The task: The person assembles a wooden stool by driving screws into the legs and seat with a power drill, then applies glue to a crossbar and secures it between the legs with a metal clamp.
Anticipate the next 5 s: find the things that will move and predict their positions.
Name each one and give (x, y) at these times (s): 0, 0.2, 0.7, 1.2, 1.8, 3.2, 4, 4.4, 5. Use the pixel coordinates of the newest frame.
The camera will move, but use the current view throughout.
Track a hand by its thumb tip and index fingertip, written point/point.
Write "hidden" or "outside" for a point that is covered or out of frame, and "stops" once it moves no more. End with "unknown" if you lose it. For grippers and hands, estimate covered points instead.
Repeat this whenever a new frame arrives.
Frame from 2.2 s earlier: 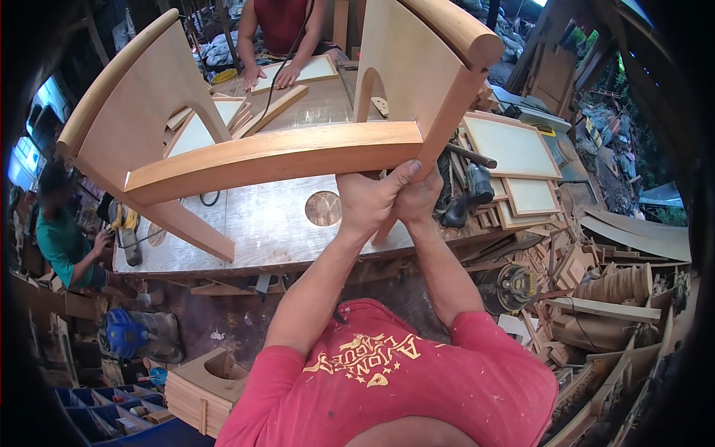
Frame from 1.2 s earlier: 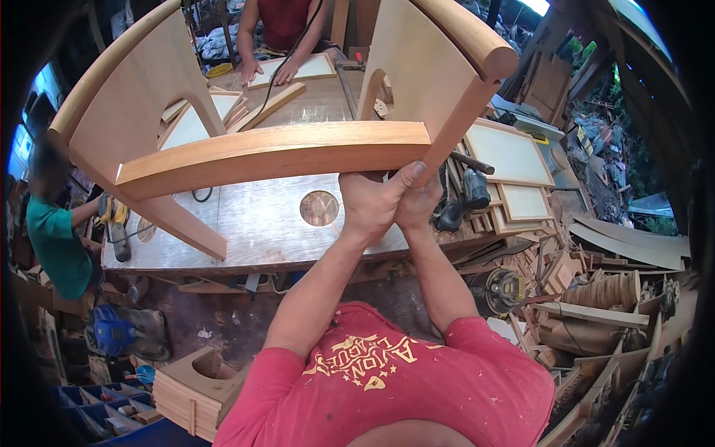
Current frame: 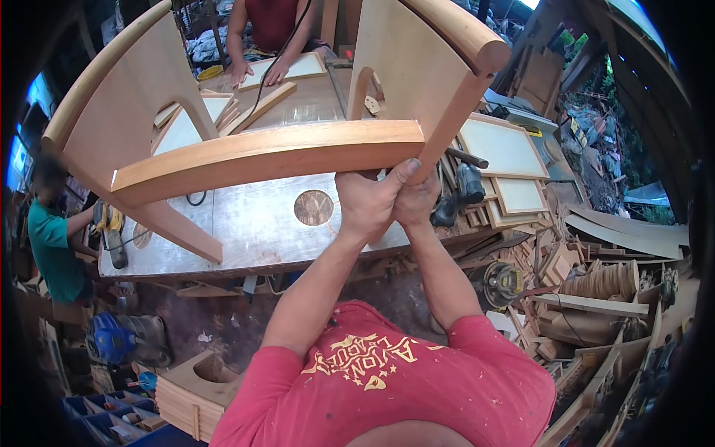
left hand: (415, 160)/(402, 138) (415, 162)/(400, 140) (414, 162)/(401, 139) (415, 160)/(401, 139) (412, 171)/(398, 144) (395, 183)/(361, 151) (440, 227)/(356, 189) (446, 184)/(387, 153) (429, 186)/(377, 157)
right hand: (395, 161)/(406, 150) (395, 160)/(406, 149) (396, 158)/(406, 148) (396, 161)/(406, 147) (395, 163)/(408, 147) (388, 203)/(432, 142) (369, 69)/(375, 76) (356, 65)/(361, 67) (364, 89)/(366, 88)

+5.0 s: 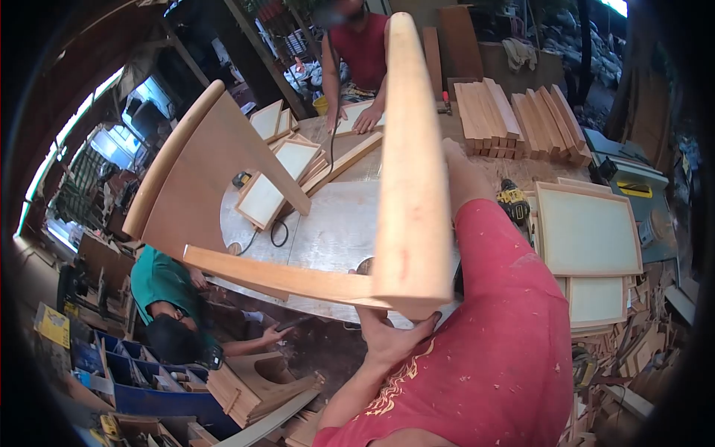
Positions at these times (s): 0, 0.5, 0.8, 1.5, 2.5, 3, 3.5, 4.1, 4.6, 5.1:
metal bar clamp with red handle: (429, 149) (431, 146) (432, 138) (481, 89) (182, 352) (259, 373) (283, 367) (266, 355) (258, 353) (277, 349)
left hand: (433, 315)/(379, 277) (441, 322)/(426, 305) (424, 324)/(413, 306) (435, 313)/(387, 278) (433, 328)/(397, 280) (424, 306)/(378, 283) (434, 324)/(387, 275) (407, 326)/(373, 273) (203, 355)/(182, 341) (197, 320)/(177, 305)
right hand: (440, 153)/(445, 150) (434, 175)/(440, 169) (430, 165)/(435, 163) (478, 103)/(482, 111) (343, 441)/(305, 437) (333, 395)/(309, 380) (346, 381)/(328, 367) (347, 379)/(322, 364) (347, 379)/(317, 364) (339, 375)/(320, 361)

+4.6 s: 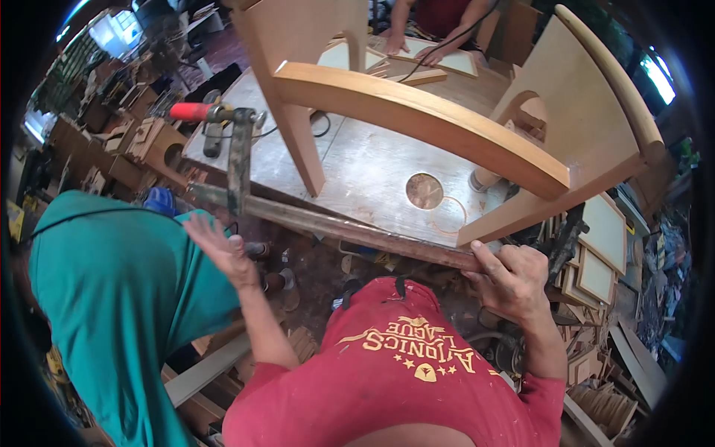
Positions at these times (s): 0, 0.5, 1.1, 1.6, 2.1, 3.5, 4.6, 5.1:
metal bar clamp with red handle: (363, 235) (391, 231) (371, 222) (393, 214) (393, 210) (411, 191) (436, 192) (433, 190)
left hand: (236, 239)/(187, 220) (243, 179)/(205, 157) (225, 172)/(212, 164) (251, 155)/(233, 144) (264, 146)/(245, 138) (251, 98)/(259, 94) stops
right hand: (475, 274)/(475, 246) (474, 268)/(480, 241) (473, 262)/(476, 233) (471, 254)/(475, 227) (470, 245)/(474, 222) (476, 220)/(473, 202) (543, 216)/(546, 187) (547, 213)/(549, 180)

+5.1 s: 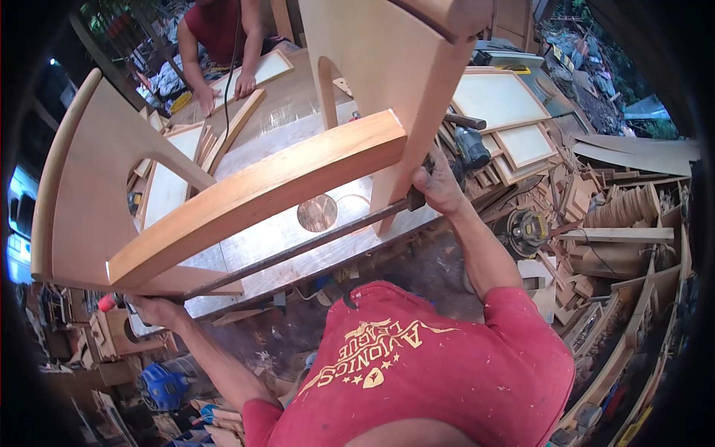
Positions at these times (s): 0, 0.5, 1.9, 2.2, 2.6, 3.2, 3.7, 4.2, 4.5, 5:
metal bar clamp with red handle: (296, 250) (295, 251) (236, 286) (234, 288) (227, 286) (308, 249) (309, 244) (298, 251) (285, 254) (211, 293)
left hand: (124, 294)/(127, 278) (128, 290)/(130, 275) (115, 298)/(125, 274) (114, 301)/(118, 278) (113, 306)/(111, 286) (121, 306)/(118, 286) (115, 313)/(115, 291) (109, 309)/(109, 282) (104, 312)/(107, 295) (103, 317)/(101, 293)
right hand: (418, 177)/(401, 129) (425, 168)/(413, 131) (451, 138)/(434, 123) (450, 136)/(435, 124) (451, 136)/(440, 122) (433, 147)/(418, 148) (445, 147)/(428, 136) (436, 153)/(417, 144) (434, 145)/(416, 138) (448, 138)/(429, 124)

